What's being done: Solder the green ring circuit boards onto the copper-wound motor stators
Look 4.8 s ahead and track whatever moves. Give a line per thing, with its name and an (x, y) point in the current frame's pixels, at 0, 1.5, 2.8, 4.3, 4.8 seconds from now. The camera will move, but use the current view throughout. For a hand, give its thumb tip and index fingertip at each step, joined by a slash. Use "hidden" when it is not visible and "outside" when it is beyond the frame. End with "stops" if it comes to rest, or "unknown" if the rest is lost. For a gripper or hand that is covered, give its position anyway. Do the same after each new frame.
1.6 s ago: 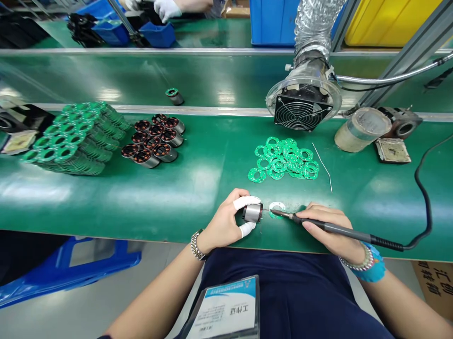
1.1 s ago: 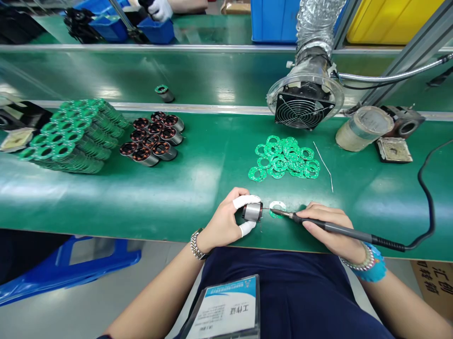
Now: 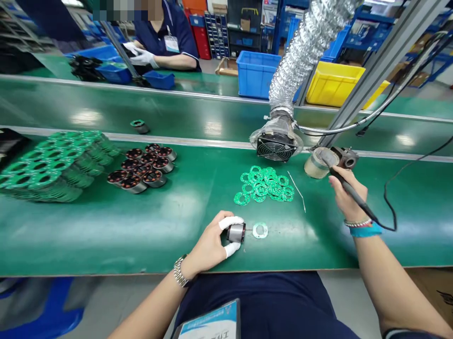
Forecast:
soldering iron: (347, 186) (275, 226) (256, 234) (266, 232) (271, 230)
copper-wound motor stator: (236, 233) (245, 237) (245, 239) (246, 239) (239, 240)
green ring circuit board: (260, 231) (259, 229) (248, 236) (247, 235) (231, 240)
left hand: (237, 241)/(244, 223) (249, 249)/(244, 227) (249, 250)/(240, 231) (246, 249)/(245, 227) (235, 248)/(237, 230)
right hand: (330, 179)/(331, 169) (260, 246)/(259, 221) (247, 244)/(234, 232) (250, 249)/(246, 227) (258, 230)/(254, 221)

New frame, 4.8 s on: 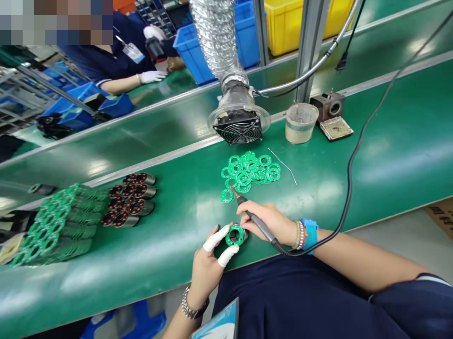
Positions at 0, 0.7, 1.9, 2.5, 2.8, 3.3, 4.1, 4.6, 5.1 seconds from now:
soldering iron: (256, 219) (251, 217) (254, 232) (228, 234) (228, 234) (250, 241) (253, 243) (242, 231) (248, 236)
copper-wound motor stator: (235, 236) (234, 237) (232, 240) (224, 246) (221, 245) (230, 238) stops
green ring circuit board: (235, 235) (234, 236) (231, 238) (224, 245) (221, 244) (230, 237) stops
left hand: (232, 246)/(230, 228) (231, 248)/(229, 230) (224, 241)/(224, 240) (225, 241)/(224, 240) (219, 240)/(223, 241) (223, 236)/(224, 241) (224, 236)/(223, 240) (223, 236)/(224, 236) (231, 242)/(231, 240)
right hand: (243, 225)/(236, 217) (241, 223)/(233, 213) (244, 232)/(231, 229) (219, 238)/(207, 236) (222, 235)/(205, 232) (239, 240)/(226, 235) (243, 243)/(228, 243) (235, 244)/(220, 234) (236, 245)/(225, 231)

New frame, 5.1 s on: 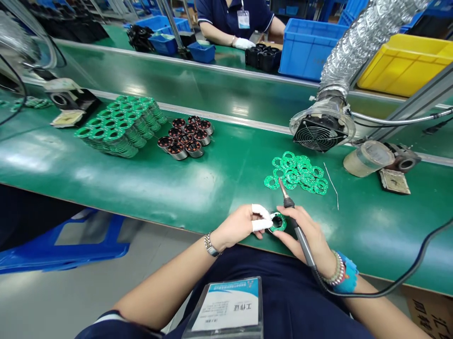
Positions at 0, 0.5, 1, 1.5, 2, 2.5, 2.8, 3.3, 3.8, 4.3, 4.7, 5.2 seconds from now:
soldering iron: (298, 230) (289, 227) (321, 241) (329, 245) (328, 238) (297, 232) (299, 235) (297, 236) (293, 237) (296, 224) (295, 230) (333, 250)
left hand: (275, 226)/(272, 224) (274, 222)/(270, 223) (271, 220)/(266, 225) (270, 221)/(266, 225) (270, 221)/(266, 224) (273, 233)/(270, 227) (266, 230)/(268, 233) (267, 230)/(271, 231) (269, 228)/(267, 227) (284, 224)/(278, 225) (278, 220)/(273, 223) (274, 222)/(271, 225)
right hand: (279, 230)/(278, 214) (277, 220)/(270, 210) (300, 234)/(294, 220) (305, 237)/(293, 232) (303, 233)/(295, 223) (282, 232)/(275, 219) (283, 232)/(279, 219) (284, 232)/(279, 220) (282, 236)/(279, 221) (287, 219)/(278, 212) (285, 222)/(279, 216) (312, 243)/(303, 233)

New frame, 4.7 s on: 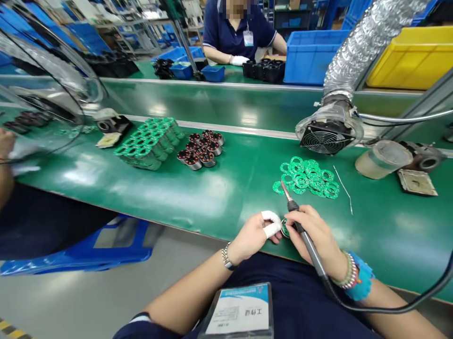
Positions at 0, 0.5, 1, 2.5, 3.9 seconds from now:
soldering iron: (304, 235) (344, 257) (343, 258) (313, 235) (313, 236)
left hand: (287, 226)/(283, 229) (284, 228)/(281, 231) (283, 228)/(280, 231) (279, 234)/(281, 228) (291, 232)/(281, 235)
right hand: (294, 227)/(287, 221) (322, 249)/(312, 239) (320, 250)/(308, 242) (296, 239)/(292, 221) (296, 239)/(292, 223)

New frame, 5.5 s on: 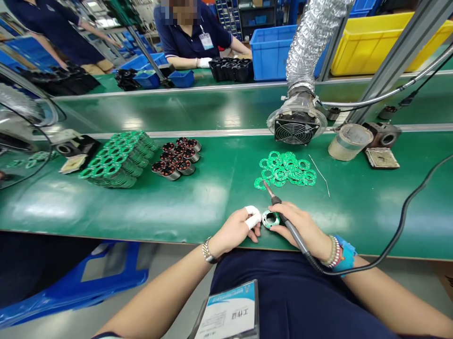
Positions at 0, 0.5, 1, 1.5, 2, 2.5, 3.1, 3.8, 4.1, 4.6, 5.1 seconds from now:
soldering iron: (289, 224) (288, 224) (288, 225) (288, 225) (288, 224) (288, 225) (299, 221) (295, 230) (296, 230) (295, 231) (313, 215)
left hand: (264, 217)/(261, 225) (255, 221)/(259, 223) (260, 219)/(262, 217) (258, 219)/(261, 216) (262, 216)/(259, 221) (268, 217)/(263, 219) (264, 223)/(267, 213) (267, 223)/(267, 232) (263, 227)/(267, 226) (275, 223)/(268, 226) (285, 237)/(277, 210)
right hand: (272, 227)/(268, 213) (273, 227)/(269, 213) (272, 228)/(268, 213) (272, 228)/(268, 213) (273, 227)/(269, 214) (273, 227)/(269, 215) (280, 225)/(276, 205) (278, 230)/(274, 218) (278, 231)/(274, 217) (279, 231)/(275, 218) (290, 218)/(292, 198)

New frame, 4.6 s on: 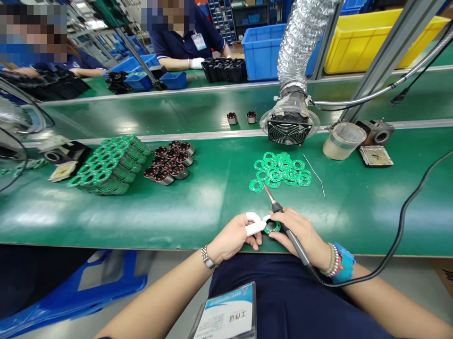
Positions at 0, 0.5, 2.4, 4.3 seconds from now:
soldering iron: (290, 234) (307, 218) hidden hidden
copper-wound motor stator: (232, 119) (232, 119) (204, 107) (196, 126)
copper-wound motor stator: (251, 118) (251, 118) (251, 118) (220, 139)
copper-wound motor stator: hidden (264, 118) (264, 118) (213, 138)
left hand: (269, 226)/(264, 229) (280, 240)/(272, 213) (207, 110)/(203, 109) (211, 145)/(221, 141)
right hand: (274, 234)/(270, 222) (285, 221)/(287, 201) unknown

